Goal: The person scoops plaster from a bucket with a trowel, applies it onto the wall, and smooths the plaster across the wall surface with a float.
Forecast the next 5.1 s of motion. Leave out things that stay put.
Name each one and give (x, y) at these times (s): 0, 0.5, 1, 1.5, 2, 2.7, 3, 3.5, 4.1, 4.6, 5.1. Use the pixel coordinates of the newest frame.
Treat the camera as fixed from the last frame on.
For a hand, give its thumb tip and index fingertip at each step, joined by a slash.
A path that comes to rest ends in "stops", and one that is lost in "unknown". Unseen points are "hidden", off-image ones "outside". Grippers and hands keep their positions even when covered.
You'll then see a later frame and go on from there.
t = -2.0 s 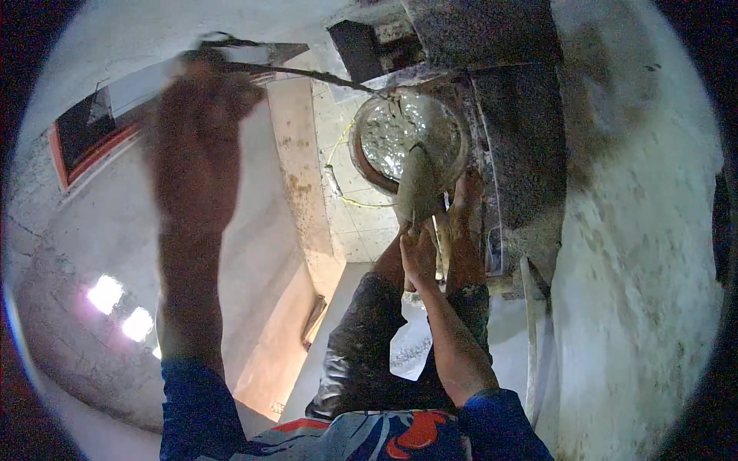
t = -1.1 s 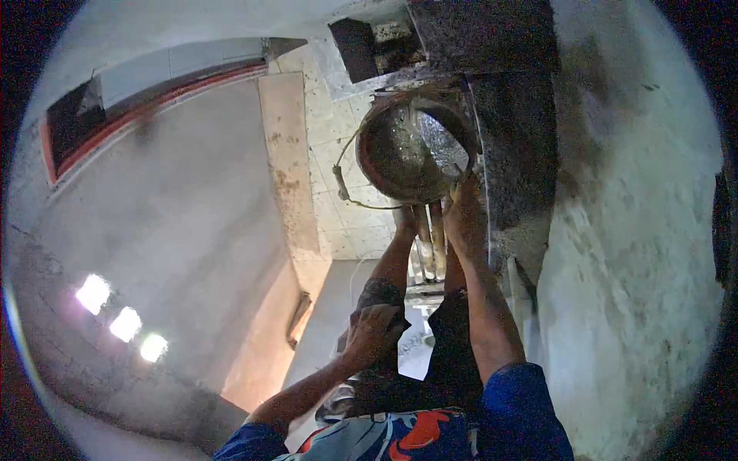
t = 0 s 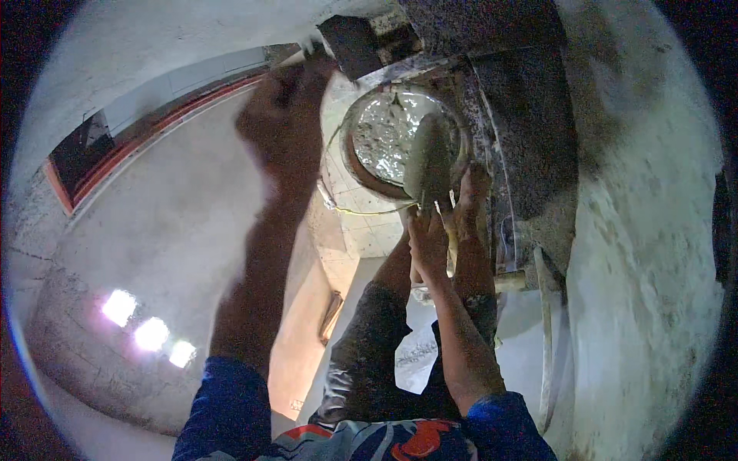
pointed trowel with wooden handle: (427, 173) (453, 154) (441, 162) hidden hidden (427, 146) (422, 161) hidden hidden (446, 143) (434, 155)
left hand: (318, 65)/(317, 70) (307, 215)/(278, 190) (361, 333)/(359, 323) (307, 318)/(303, 303) (329, 338)/(324, 325) (392, 366)/(370, 343) (380, 366)/(358, 341) (352, 325)/(333, 297) (387, 360)/(367, 332) (387, 373)/(365, 345) (375, 380)/(354, 348)
right hand: (413, 221)/(429, 206) (446, 204)/(459, 182) (463, 206)/(466, 179) unknown

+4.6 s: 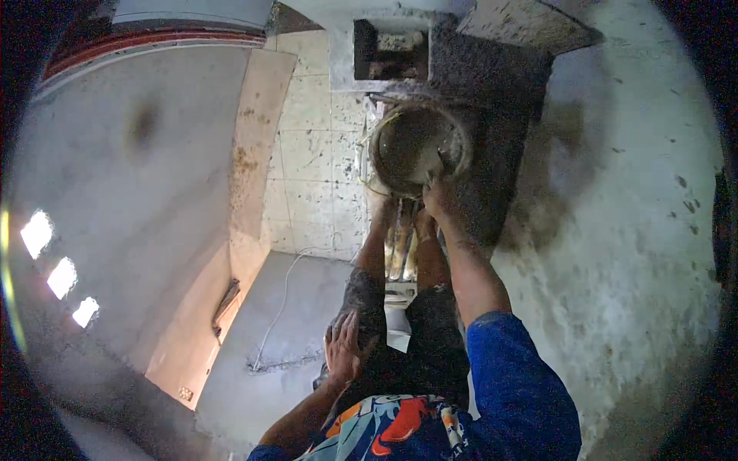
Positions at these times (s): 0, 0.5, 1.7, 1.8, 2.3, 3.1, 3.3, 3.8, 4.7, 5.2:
pointed trowel with wooden handle: (432, 161) (457, 163) (487, 207) (463, 174) (422, 157) hidden hidden (506, 196) (470, 165) hidden
left hand: (373, 340)/(354, 311) (375, 341)/(356, 309) (393, 343)/(379, 316) (382, 345)/(364, 316) (375, 343)/(357, 314) (327, 292)/(306, 271) (336, 291)/(316, 269) (395, 356)/(373, 327) (380, 350)/(355, 318) (339, 286)/(322, 263)
right hand: (423, 184)/(433, 174) (458, 216)/(462, 207) (506, 240)/(515, 233) (465, 192)/(473, 190) (436, 186)/(441, 181) unknown

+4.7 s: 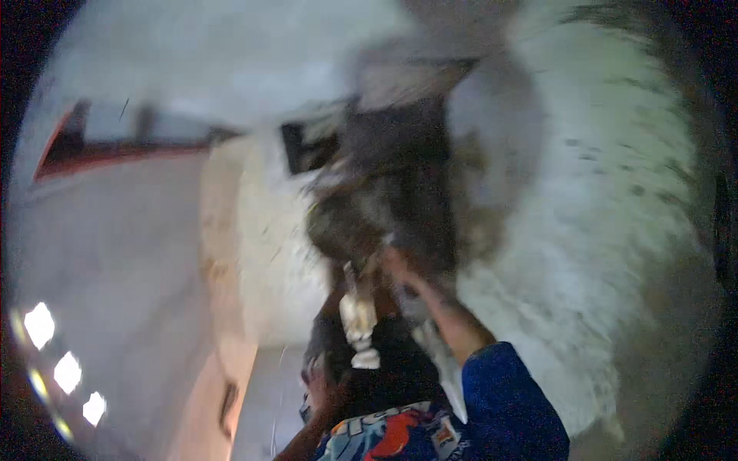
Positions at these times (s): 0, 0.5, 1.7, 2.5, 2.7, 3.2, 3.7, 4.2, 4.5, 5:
pointed trowel with wooden handle: (375, 225) hidden (356, 239) (376, 192) hidden (400, 290) (372, 254) (350, 255) stops
left hand: (343, 376)/(318, 357) (301, 339)/(286, 327) (345, 377)/(323, 361) (315, 358)/(311, 338) (292, 335)/(273, 319) (276, 358)/(265, 348) (265, 363)/(254, 347) (293, 347)/(282, 330) (310, 365)/(310, 346) (380, 378)/(386, 355)

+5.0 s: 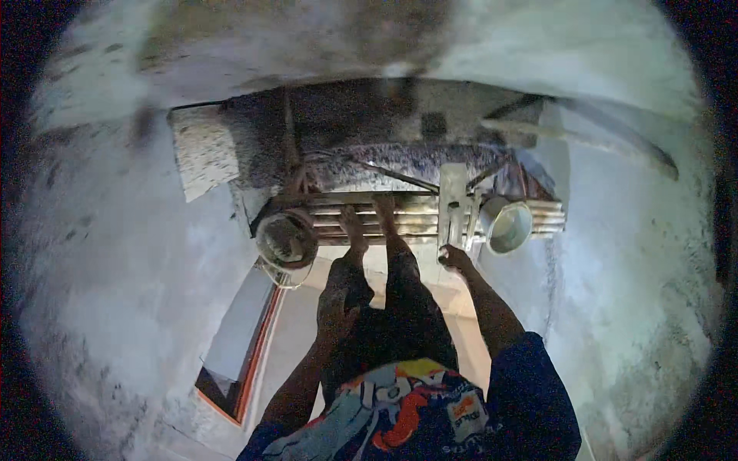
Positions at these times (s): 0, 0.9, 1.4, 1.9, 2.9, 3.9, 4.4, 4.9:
long rectangular plastering float: (453, 207) (450, 215) (425, 196) (294, 110) hidden hidden hidden hidden
left hand: (361, 305)/(346, 284) (342, 273)/(332, 251) (343, 284)/(332, 267) (354, 247)/(312, 233) unknown
right hand: (443, 258)/(446, 248) (454, 224)/(462, 212) (431, 216)/(440, 204) (299, 229)/(320, 161) unknown

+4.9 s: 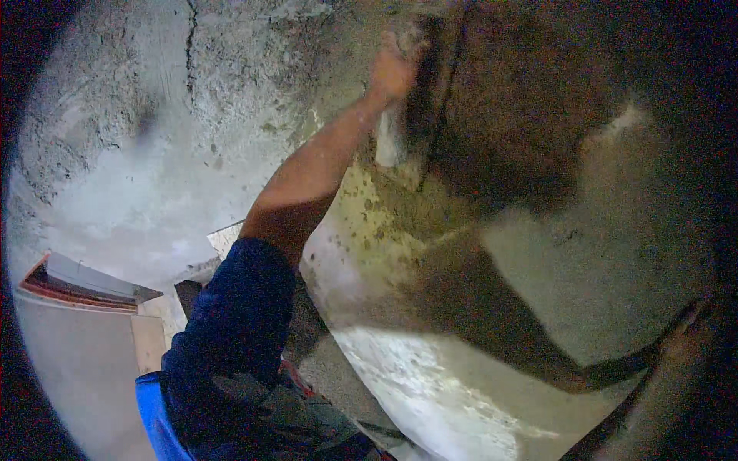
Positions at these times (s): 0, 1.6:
long rectangular plastering float: (421, 86) (450, 141)
left hand: (423, 50)/(401, 33) (440, 141)/(415, 129)

